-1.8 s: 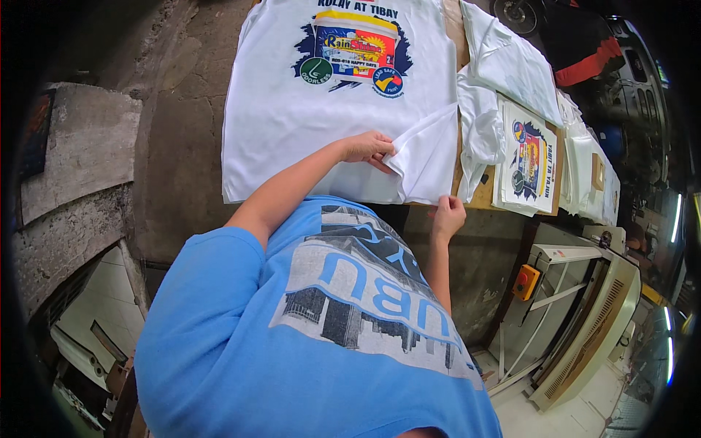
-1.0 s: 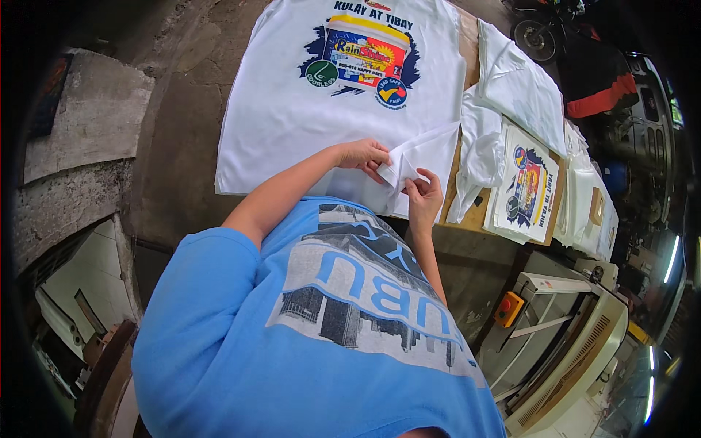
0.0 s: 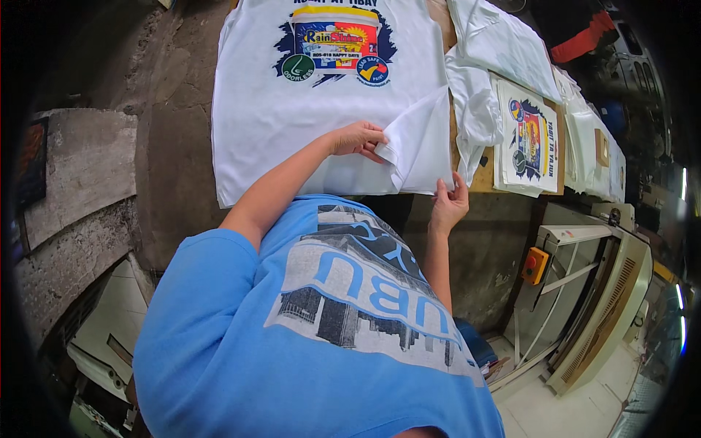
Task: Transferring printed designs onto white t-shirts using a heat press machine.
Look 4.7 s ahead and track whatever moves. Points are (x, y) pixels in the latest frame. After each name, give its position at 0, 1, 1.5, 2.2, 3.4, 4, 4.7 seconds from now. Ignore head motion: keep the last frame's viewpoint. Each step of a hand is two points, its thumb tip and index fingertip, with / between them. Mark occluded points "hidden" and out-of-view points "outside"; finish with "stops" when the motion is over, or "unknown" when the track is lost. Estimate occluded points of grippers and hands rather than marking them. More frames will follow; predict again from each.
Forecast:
right hand: (439, 181)/(450, 174) (412, 147)/(414, 147) (450, 187)/(447, 194) (391, 157)/(397, 156) (446, 167)/(451, 163) (455, 173)/(462, 171) (453, 186)/(457, 183)

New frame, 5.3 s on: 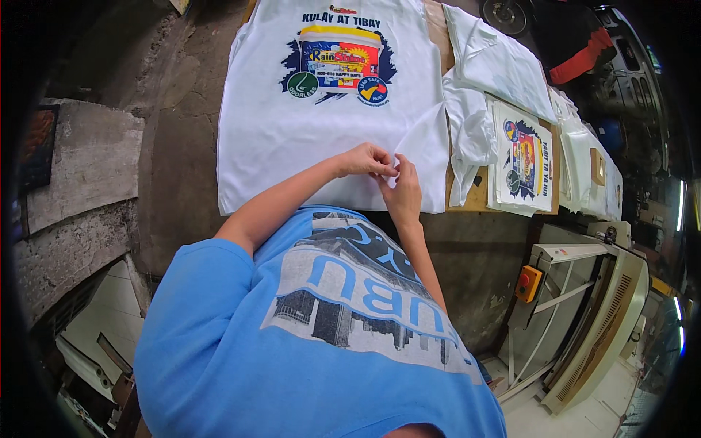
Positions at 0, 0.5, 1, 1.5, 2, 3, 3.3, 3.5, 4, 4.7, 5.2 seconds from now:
left hand: (395, 168)/(388, 171) (345, 149)/(351, 135) (333, 164)/(340, 138) (259, 150)/(245, 129) (270, 145)/(260, 121) (284, 164)/(277, 135) unknown
right hand: (386, 176)/(399, 158) (445, 208)/(454, 203) (347, 146)/(361, 122) (436, 165)/(457, 157) (406, 152)/(425, 135) (386, 160)/(407, 143) (386, 169)/(405, 153) (387, 169)/(405, 153) (389, 169)/(406, 153) (398, 239)/(406, 235) (301, 327)/(301, 324)

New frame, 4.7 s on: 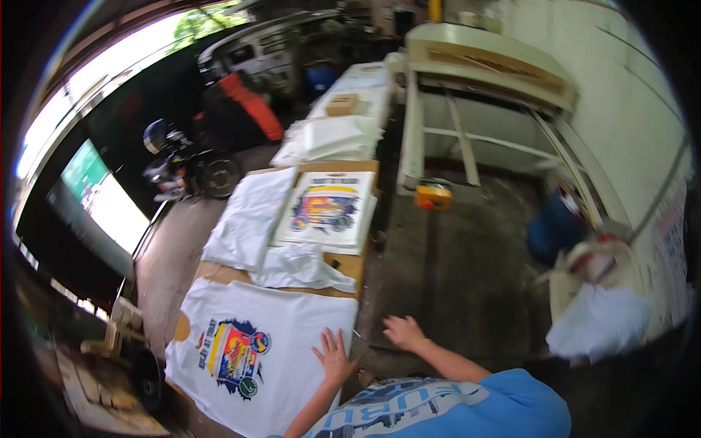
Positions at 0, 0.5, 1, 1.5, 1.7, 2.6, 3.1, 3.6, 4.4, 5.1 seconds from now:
left hand: (356, 358)/(339, 334) (337, 363)/(323, 337) unknown
right hand: (390, 335)/(388, 326) (477, 416)/(475, 414) (490, 417)/(488, 415) (479, 433)/(478, 431) (475, 433)/(475, 430) (529, 416)/(526, 419) (523, 410)/(515, 414) (502, 412)/(495, 416) (531, 399)/(524, 399) outside

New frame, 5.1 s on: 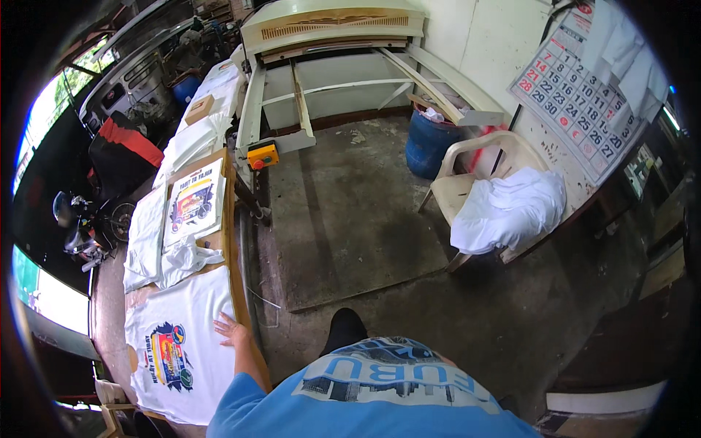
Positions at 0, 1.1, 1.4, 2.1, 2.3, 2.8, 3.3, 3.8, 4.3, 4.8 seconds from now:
left hand: (239, 332)/(220, 313) (256, 330)/(219, 315) stops
right hand: (501, 387)/(490, 386) (448, 296)/(437, 293) (410, 337)/(408, 337) (433, 322)/(425, 328) (425, 330)/(413, 337) (452, 328)/(453, 338) (422, 350)/(425, 354) (458, 309)/(457, 325) (415, 362)/(415, 357) (435, 314)/(439, 329)

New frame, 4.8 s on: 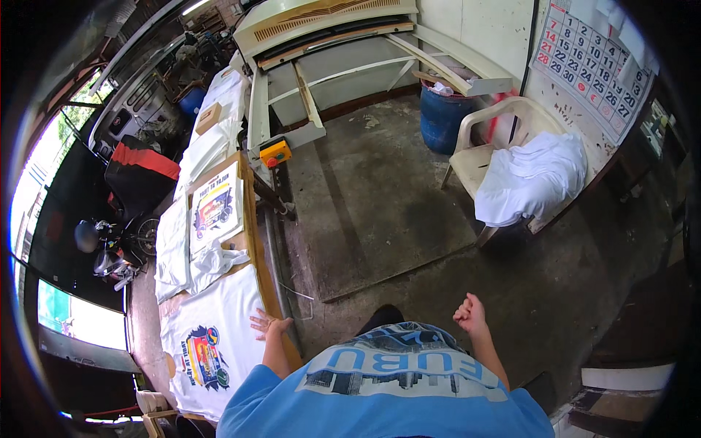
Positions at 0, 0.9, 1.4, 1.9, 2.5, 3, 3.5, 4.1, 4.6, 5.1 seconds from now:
white sleeveless shirt panel: hidden (297, 56) (297, 56) (297, 56) (308, 59) (314, 60) (312, 65) (297, 95) (283, 98) (283, 98)
white sleeveless shirt panel: hidden (389, 34) (389, 34) (389, 34) (389, 34) (389, 34) (399, 37) (385, 47) (384, 72) (384, 72)
transfer paper sheet: hidden (301, 52) (301, 52) (301, 52) (301, 52) (301, 52) (301, 52) (301, 52) (288, 89) (282, 92)
transfer paper sheet: hidden (382, 29) (382, 29) (382, 29) (382, 29) (382, 29) (382, 29) (382, 29) (382, 29) (381, 60)
left hand: (292, 321)/(255, 310) (294, 322)/(257, 311) (276, 299)/(257, 299) (249, 141)/(250, 141) (262, 123)/(259, 125) (258, 125)/(257, 127) (249, 145)/(246, 151) (243, 160)/(243, 164) (255, 137)/(253, 141) (267, 139)/(263, 141)
right hand: (466, 294)/(471, 309) (435, 326)/(436, 324) (439, 305)/(439, 303) (417, 232)/(417, 234) (427, 200)/(426, 203) (406, 85)/(405, 85) (390, 78)/(394, 76) (382, 85)/(386, 85) (369, 106)/(374, 106) (385, 86)/(386, 86)

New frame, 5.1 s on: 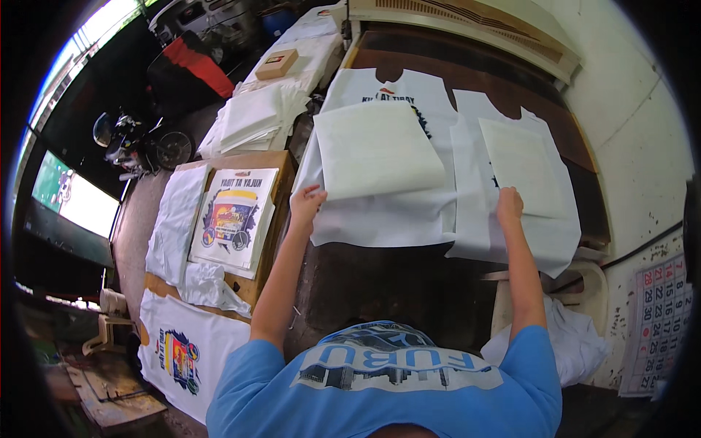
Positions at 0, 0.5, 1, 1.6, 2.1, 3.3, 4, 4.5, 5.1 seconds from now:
transfer paper sheet: (378, 150) (360, 192) (391, 193) (375, 190) (289, 175) (259, 95) (255, 115) stops
transfer paper sheet: (524, 168) (444, 186) (396, 191) (376, 188) (287, 173) (262, 93) (257, 113) stops
left hand: (326, 194)/(320, 186) (347, 256)/(341, 245) (353, 253)/(353, 255) (344, 241)/(345, 244) (234, 247)/(235, 243) (216, 320)/(210, 341) unknown
right hand: (504, 198)/(505, 198) (391, 220)/(390, 217) (368, 275)/(367, 270) (405, 233)/(393, 230) (281, 173)/(293, 152) (252, 114)/(255, 112) (237, 159)/(236, 162) (264, 261)/(264, 264) (394, 288)/(392, 290)

